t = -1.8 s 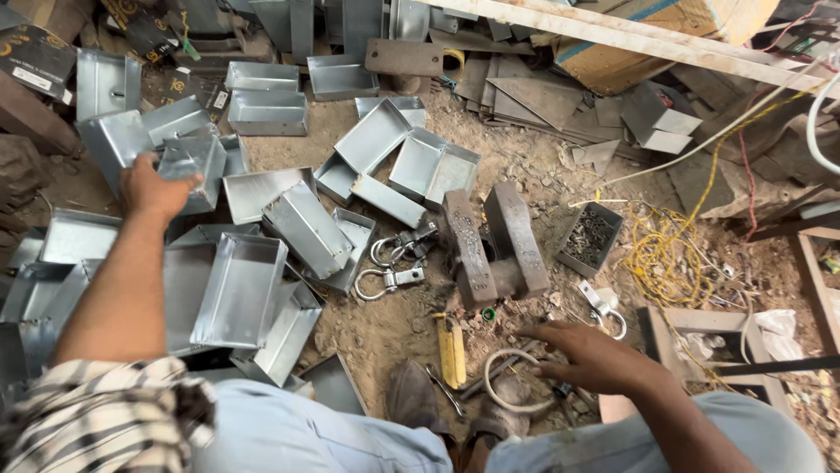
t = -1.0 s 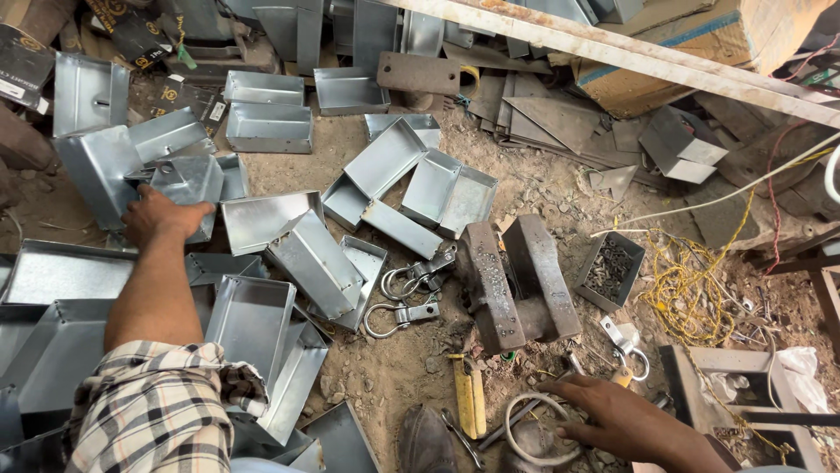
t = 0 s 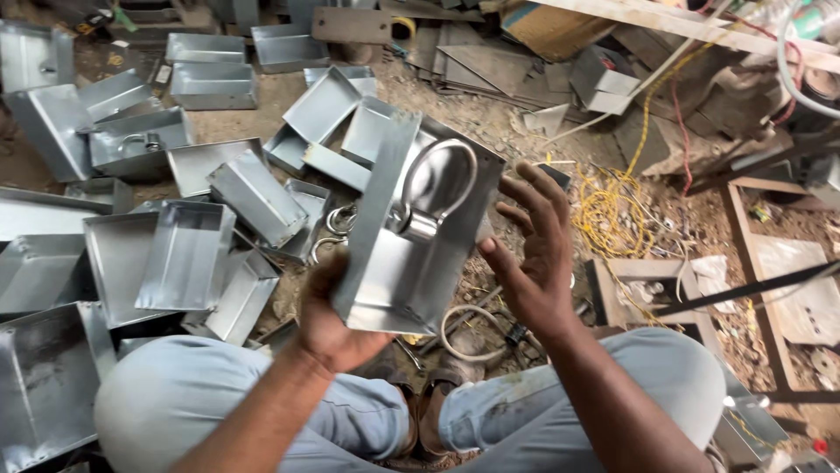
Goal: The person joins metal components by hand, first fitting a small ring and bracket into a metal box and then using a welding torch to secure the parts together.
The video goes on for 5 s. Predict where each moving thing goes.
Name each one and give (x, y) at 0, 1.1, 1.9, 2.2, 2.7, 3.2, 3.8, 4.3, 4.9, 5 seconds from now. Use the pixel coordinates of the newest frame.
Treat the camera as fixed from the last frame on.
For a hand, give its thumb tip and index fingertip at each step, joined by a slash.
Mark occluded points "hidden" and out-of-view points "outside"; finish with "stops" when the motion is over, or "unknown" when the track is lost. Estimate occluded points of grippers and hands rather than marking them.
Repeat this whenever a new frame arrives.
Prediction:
metal box with ring and bracket: (417, 226) (400, 245) (340, 237) (344, 243) (365, 251) (361, 252) (370, 255) (383, 259) (390, 261) (391, 262)
steel open-end wrench: (408, 352) (408, 352) (408, 352) (408, 352) hidden hidden (478, 251) (471, 253) (442, 263) (442, 263)
left hand: (345, 250)/(406, 243) (350, 247)/(346, 217) (329, 237)/(328, 237) (330, 240)/(329, 237) (336, 245)/(351, 244) (346, 246)/(344, 243) (364, 250)/(353, 247) (377, 253)/(364, 247) (388, 259)/(365, 248) (390, 261)/(366, 248)
right hand: (480, 241)/(513, 171) (474, 252)/(453, 230) (415, 309)/(417, 305) (419, 352)/(419, 349) (417, 358)/(418, 358) (413, 358)/(427, 341) (475, 258)/(468, 264) (476, 250)/(482, 236) (455, 257)/(462, 249) (454, 258)/(460, 250)

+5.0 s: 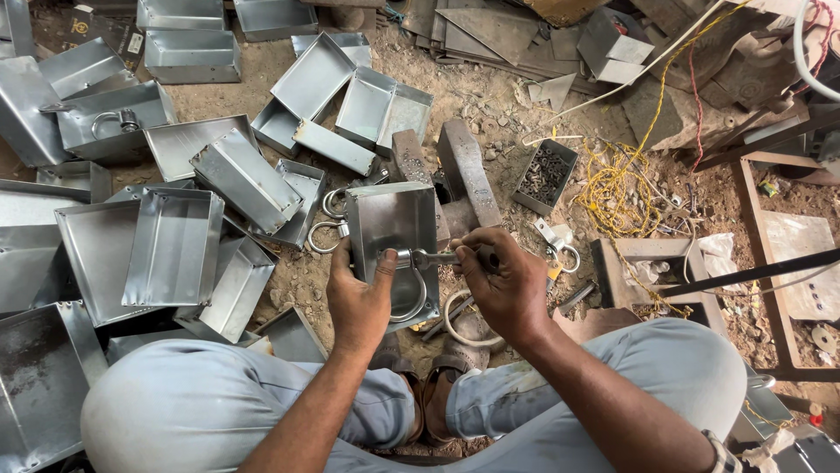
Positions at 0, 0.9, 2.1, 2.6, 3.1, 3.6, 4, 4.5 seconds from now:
metal box with ring and bracket: (394, 255) (403, 262) (431, 274) (433, 289) (423, 275) (396, 291) (404, 288) (403, 291)
steel open-end wrench: (451, 259) hidden hidden hidden hidden hidden (446, 280) (439, 278)
left hand: (392, 255)/(366, 240) (403, 261)/(376, 244) (403, 260)/(402, 245) (412, 273)/(406, 263) (398, 256)/(385, 244) (375, 262)/(351, 240) (382, 267)/(348, 238) (385, 275)/(347, 243)
right hand: (463, 251)/(469, 242) (485, 253)/(473, 232) (438, 295)/(442, 283) (466, 248)/(492, 208) (447, 274)/(437, 252) (452, 259)/(448, 241) (485, 265)/(451, 273) (461, 256)/(435, 272)

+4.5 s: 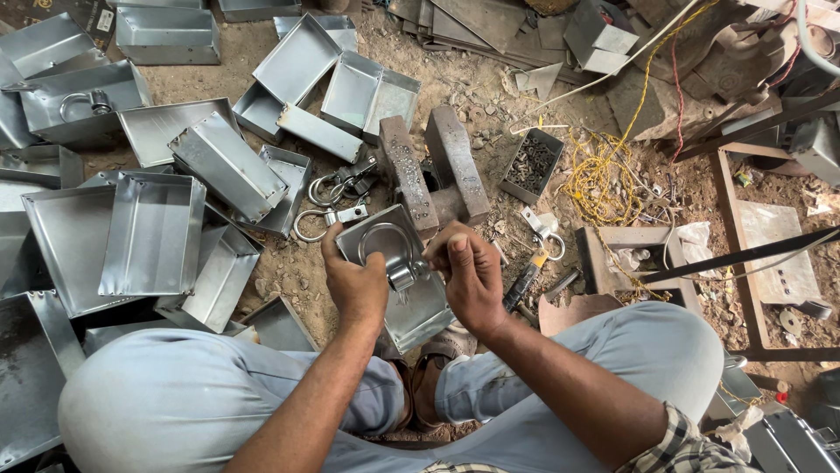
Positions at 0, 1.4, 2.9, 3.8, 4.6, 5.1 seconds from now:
metal box with ring and bracket: (394, 277) (370, 262) (370, 263) (377, 266) (365, 259) (377, 267)
steel open-end wrench: (434, 264) (423, 260) (422, 256) (427, 262) (436, 285) (418, 247)
left hand: (375, 261)/(337, 228) (344, 249)/(304, 220) (344, 253)/(302, 220) (355, 255)/(313, 218) (337, 226)/(302, 217) (350, 234)/(316, 221)
right hand: (457, 241)/(429, 257) (424, 262)/(428, 247) (440, 270)/(435, 260) (426, 268)/(429, 254) (426, 285)/(427, 275) (423, 248)/(419, 234)

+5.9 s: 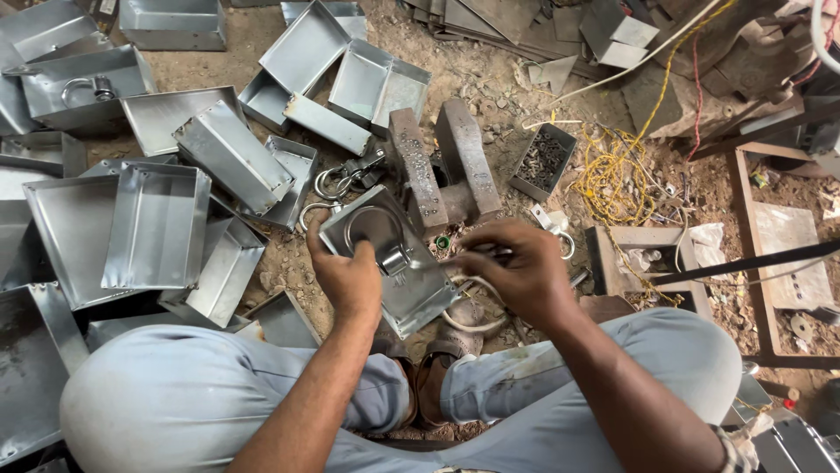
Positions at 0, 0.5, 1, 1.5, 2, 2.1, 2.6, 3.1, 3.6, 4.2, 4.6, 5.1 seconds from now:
metal box with ring and bracket: (388, 260) (385, 258) (366, 251) (371, 248) (370, 248) (371, 248) (380, 252) (391, 257) (406, 249) (411, 246) (411, 245) (384, 261)
steel open-end wrench: (455, 260) (444, 261) (408, 258) (438, 250) (438, 256) (439, 259) (439, 259) (445, 257) (452, 252) (455, 253) (455, 252) (439, 265)
left hand: (363, 244)/(328, 210) (358, 244)/(321, 208) (344, 241)/(311, 231) (344, 238)/(304, 211) (345, 239)/(302, 205) (345, 237)/(304, 202) (355, 239)/(313, 203) (366, 240)/(320, 202) (393, 247)/(354, 205) (397, 243)/(360, 203) (405, 242)/(365, 203) (362, 250)/(321, 219)
right hand: (463, 257)/(462, 245) (446, 266)/(447, 255) (422, 285)/(416, 262) (449, 269)/(442, 247) (450, 269)/(445, 256) (453, 270)/(447, 259) (450, 272)/(446, 259) (448, 266)/(454, 251) (460, 244)/(463, 237) (456, 250)/(458, 246) (457, 249)/(456, 242) (443, 278)/(445, 266)

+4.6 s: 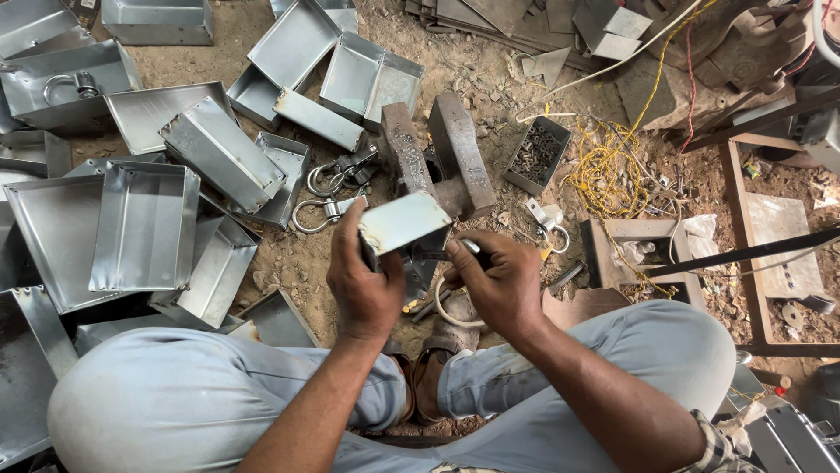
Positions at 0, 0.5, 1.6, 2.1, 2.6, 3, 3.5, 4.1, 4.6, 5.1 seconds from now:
metal box with ring and bracket: (404, 243) (377, 259) (390, 266) (378, 263) (374, 260) (377, 258) (390, 262) (394, 251) (386, 252) (408, 241)
steel open-end wrench: (449, 250) (432, 263) (440, 258) (432, 262) (419, 268) (436, 263) (439, 255) (447, 247) (447, 258) (453, 240)
left hand: (398, 240)/(358, 201) (355, 248)/(313, 217) (367, 254)/(326, 219) (356, 253)/(316, 223) (354, 252)/(318, 242) (355, 252)/(314, 222) (370, 256)/(327, 212) (383, 246)/(341, 203) (372, 244)/(330, 203) (394, 248)/(360, 203)
right hand: (451, 246)/(450, 240) (436, 276)/(438, 264) (447, 257)/(450, 245) (437, 269)/(438, 259) (434, 293)/(427, 281) (443, 273)/(442, 263) (438, 256)/(442, 242) (441, 248)/(447, 237) (436, 256)/(442, 246) (447, 244)/(451, 241)

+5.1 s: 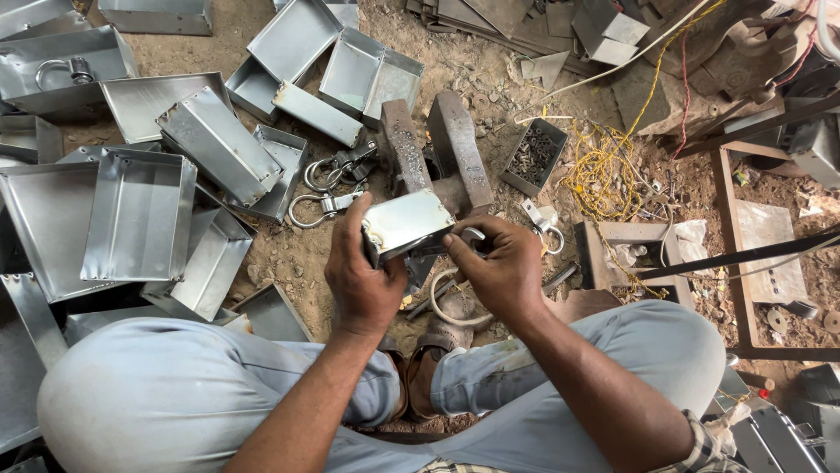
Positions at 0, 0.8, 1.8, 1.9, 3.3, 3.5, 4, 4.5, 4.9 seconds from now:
metal box with ring and bracket: (408, 236) (374, 246) (377, 249) (380, 252) (393, 252) (388, 265) (379, 264) (390, 258) (380, 255)
steel open-end wrench: (453, 236) (437, 254) (436, 247) (438, 249) (456, 225) (449, 239) (438, 249) (455, 241) (444, 248)
left hand: (393, 243)/(361, 197) (349, 236)/(307, 198) (355, 239)/(317, 192) (357, 241)/(318, 195) (387, 249)/(349, 203) (375, 253)/(335, 209) (361, 253)/(320, 213) (376, 250)/(341, 204) (365, 245)/(327, 202)
right hand: (447, 240)/(451, 237) (449, 266)/(450, 258) (444, 259)/(445, 229) (442, 258)/(445, 230) (440, 227)/(452, 212) (436, 243)/(445, 230) (432, 251)/(441, 240) (450, 231)/(456, 228) (445, 242)/(448, 237)

